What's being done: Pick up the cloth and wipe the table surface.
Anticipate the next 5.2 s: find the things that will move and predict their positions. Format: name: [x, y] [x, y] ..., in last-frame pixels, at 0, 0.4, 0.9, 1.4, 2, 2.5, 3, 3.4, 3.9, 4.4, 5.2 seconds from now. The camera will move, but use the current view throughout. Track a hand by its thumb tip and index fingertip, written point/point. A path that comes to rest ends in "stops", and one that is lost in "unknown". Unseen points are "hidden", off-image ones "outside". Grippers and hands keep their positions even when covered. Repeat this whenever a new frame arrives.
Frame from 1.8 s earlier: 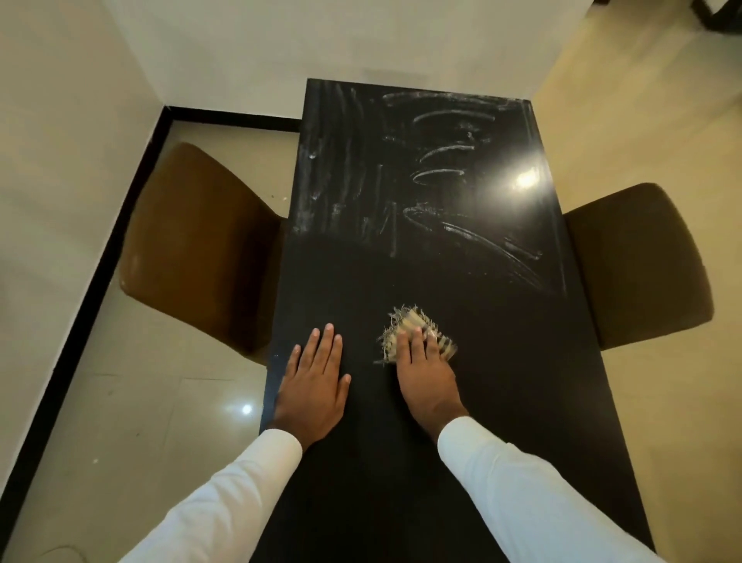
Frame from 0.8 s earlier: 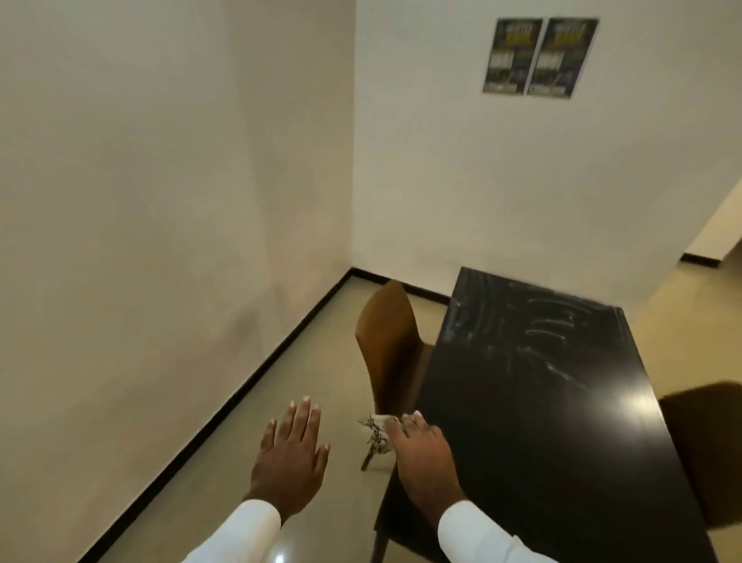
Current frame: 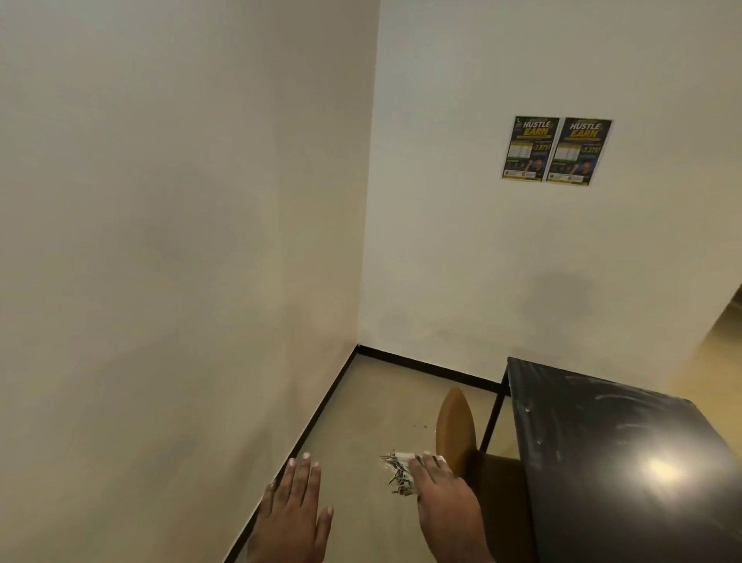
fringed checkered cloth: [406, 472] [401, 398] [407, 348] [425, 333] [483, 337] [519, 355] [532, 389] [564, 443] [561, 445] [555, 439] [558, 460]
left hand: [329, 496]/[314, 490] [349, 400]/[337, 403] [369, 350]/[365, 341] [400, 317]/[403, 315] [465, 319]/[472, 318] [509, 330]/[523, 338] [530, 358]/[548, 377] [545, 390]/[568, 400] [562, 418]/[591, 428] stops
right hand: [403, 506]/[399, 463] [401, 435]/[399, 404] [408, 374]/[409, 357] [420, 344]/[429, 336] [483, 341]/[493, 337] [514, 357]/[530, 358] [521, 385]/[537, 396] [546, 435]/[567, 452] [561, 434]/[580, 457] [554, 429]/[572, 451] [559, 450]/[575, 475]

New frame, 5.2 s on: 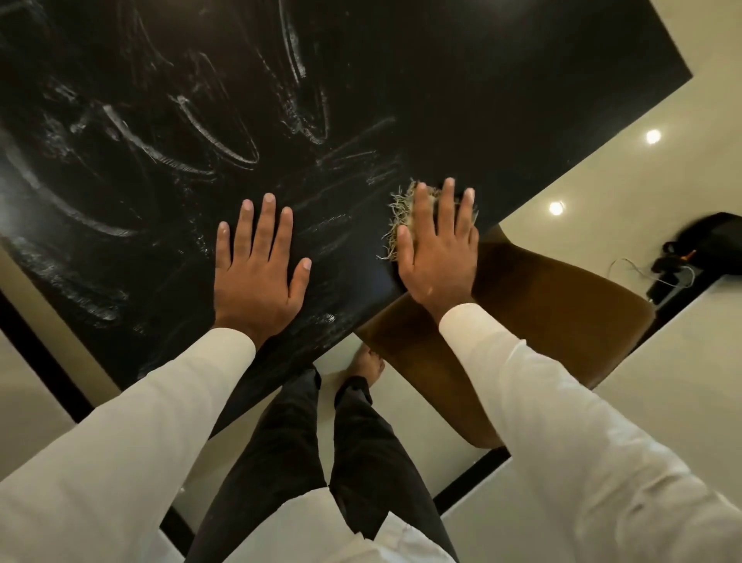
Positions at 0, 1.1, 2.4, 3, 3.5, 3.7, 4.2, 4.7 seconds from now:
fringed checkered cloth: [428, 217] [362, 208] [390, 140] [380, 108] [320, 127] [389, 99] [348, 93] [335, 121]
left hand: [304, 256]/[278, 204] [277, 253]/[256, 205] [276, 253]/[256, 206] [279, 253]/[258, 206] [277, 254]/[257, 206] [274, 226]/[243, 177] [262, 175]/[225, 130] [263, 174]/[225, 129]
right hand: [404, 225]/[430, 186] [338, 221]/[358, 176] [368, 148]/[388, 104] [358, 114]/[377, 72] [297, 140]/[307, 92] [368, 105]/[389, 64] [326, 101]/[339, 57] [313, 132]/[329, 85]

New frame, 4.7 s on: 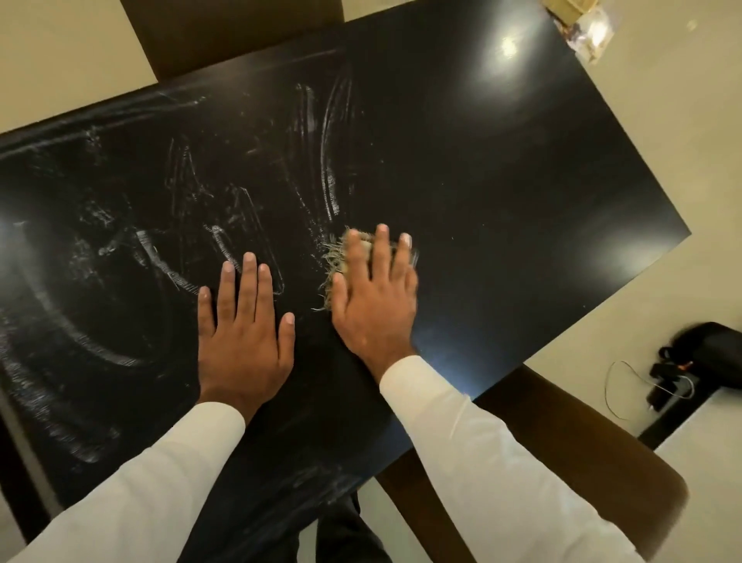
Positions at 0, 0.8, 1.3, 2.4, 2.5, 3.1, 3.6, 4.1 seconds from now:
fringed checkered cloth: [364, 263] [326, 243] [310, 283] [347, 246] [313, 246] [315, 215] [347, 185] [364, 149]
left hand: [287, 312]/[255, 264] [282, 310]/[255, 263] [248, 273]/[223, 225] [244, 255]/[220, 209] [240, 235]/[215, 188] [241, 227]/[219, 182] stops
right hand: [342, 273]/[362, 230] [305, 253]/[314, 211] [287, 300]/[299, 251] [325, 258]/[343, 215] [288, 262]/[300, 215] [291, 229]/[303, 183] [324, 191]/[343, 151] [343, 153]/[361, 117]

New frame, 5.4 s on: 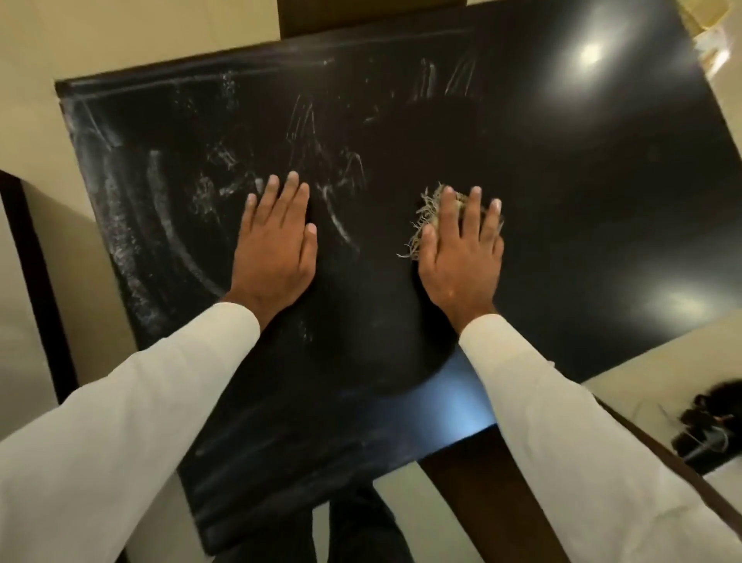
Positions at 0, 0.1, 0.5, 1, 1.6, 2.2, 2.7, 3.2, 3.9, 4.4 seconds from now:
fringed checkered cloth: [453, 222] [443, 269] [409, 289] [391, 371] [383, 407] [369, 418] [343, 447] [346, 456] [319, 367] [363, 322]
left hand: [311, 222]/[300, 180] [305, 260]/[294, 215] [322, 332]/[308, 279] [331, 396]/[314, 343] [330, 395]/[314, 343] [321, 403]/[303, 349] [282, 423]/[259, 372] [279, 422]/[255, 371] [261, 331]/[245, 277] [269, 306]/[253, 253]
right hand: [431, 229]/[455, 193] [419, 276]/[446, 237] [387, 300]/[406, 257] [364, 384]/[381, 333] [355, 424]/[369, 370] [338, 440]/[353, 385] [309, 469]/[326, 411] [316, 475]/[339, 419] [292, 376]/[314, 326] [335, 330]/[360, 285]

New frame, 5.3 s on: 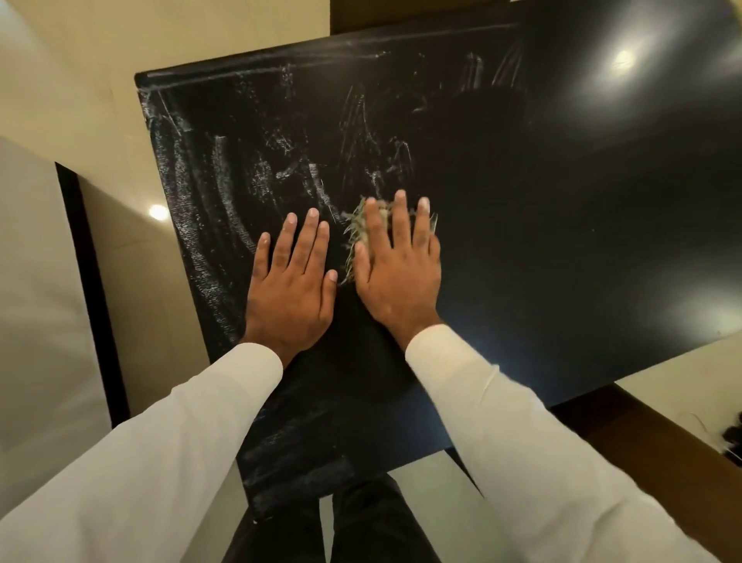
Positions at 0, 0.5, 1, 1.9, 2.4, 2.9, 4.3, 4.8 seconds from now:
fringed checkered cloth: [388, 234] [379, 244] [391, 230] [390, 169] [377, 164] [413, 154] [464, 119] [415, 215]
left hand: [330, 269]/[317, 219] [332, 230]/[318, 181] [332, 222]/[319, 173] [335, 179]/[322, 132] [335, 176]/[323, 131] [337, 177]/[324, 131] [338, 173]/[325, 129] [333, 176]/[322, 134]
right hand: [364, 243]/[379, 201] [357, 257]/[370, 213] [370, 239]/[386, 196] [369, 178]/[380, 136] [355, 175]/[366, 132] [390, 160]/[409, 120] [442, 122]/[459, 86] [388, 222]/[410, 180]

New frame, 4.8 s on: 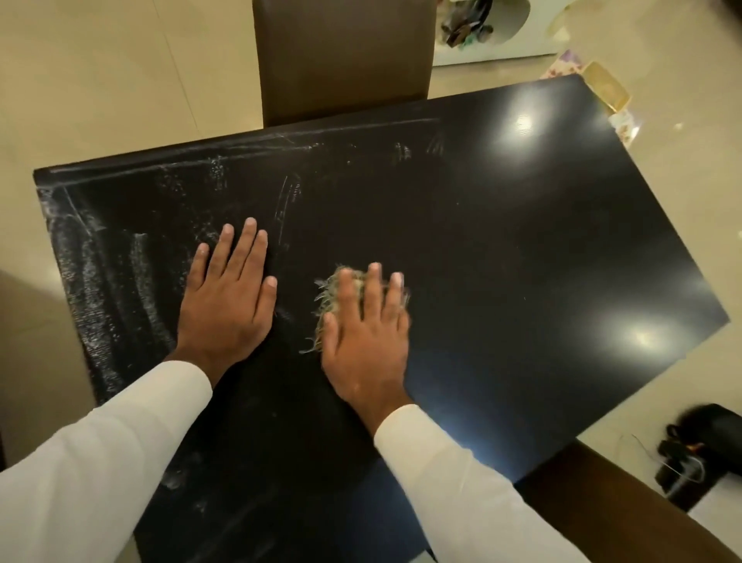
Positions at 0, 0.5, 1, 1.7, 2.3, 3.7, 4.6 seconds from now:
fringed checkered cloth: [359, 304] [418, 386] [390, 423] outside outside [263, 558] [198, 513]
left hand: [271, 274]/[257, 229] [263, 429]/[243, 369] [242, 487]/[229, 420] [274, 546]/[258, 468] [276, 560]/[239, 502] [324, 559]/[288, 499] [248, 520]/[216, 460]
right hand: [332, 313]/[352, 269] [397, 390]/[425, 351] [364, 434]/[392, 387] [364, 495]/[373, 439] [336, 472]/[342, 413] [335, 473]/[341, 414] [335, 464]/[339, 408]

